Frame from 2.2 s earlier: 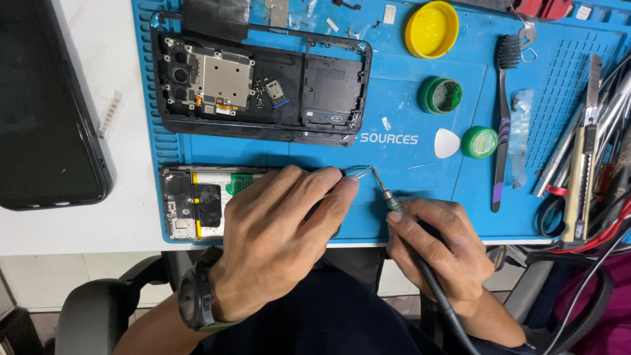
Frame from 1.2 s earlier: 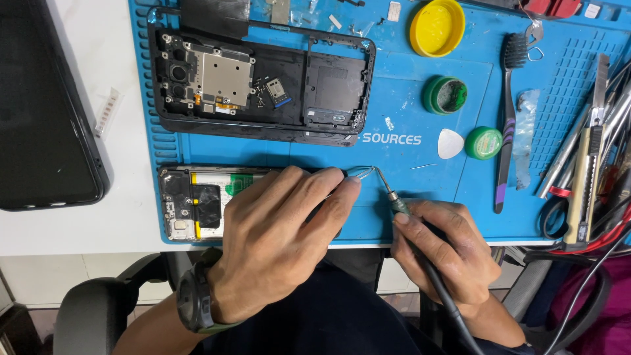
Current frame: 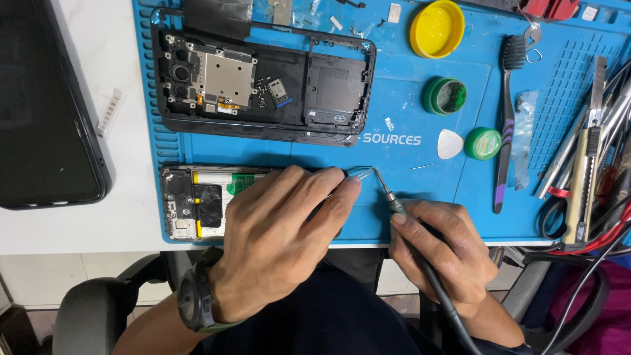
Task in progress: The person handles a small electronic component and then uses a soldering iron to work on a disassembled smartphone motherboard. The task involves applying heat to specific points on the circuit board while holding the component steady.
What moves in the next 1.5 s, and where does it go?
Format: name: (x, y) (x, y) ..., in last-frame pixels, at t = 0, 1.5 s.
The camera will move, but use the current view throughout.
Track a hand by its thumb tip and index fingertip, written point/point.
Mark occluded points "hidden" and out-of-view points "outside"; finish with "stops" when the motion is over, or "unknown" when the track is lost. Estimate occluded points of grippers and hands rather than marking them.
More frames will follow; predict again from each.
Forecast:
soldering iron with dark green handle: (414, 243) (440, 245)
left hand: (349, 185)/(351, 184) (345, 201)/(352, 197)
right hand: (391, 228)/(400, 218) (421, 231)/(436, 219)

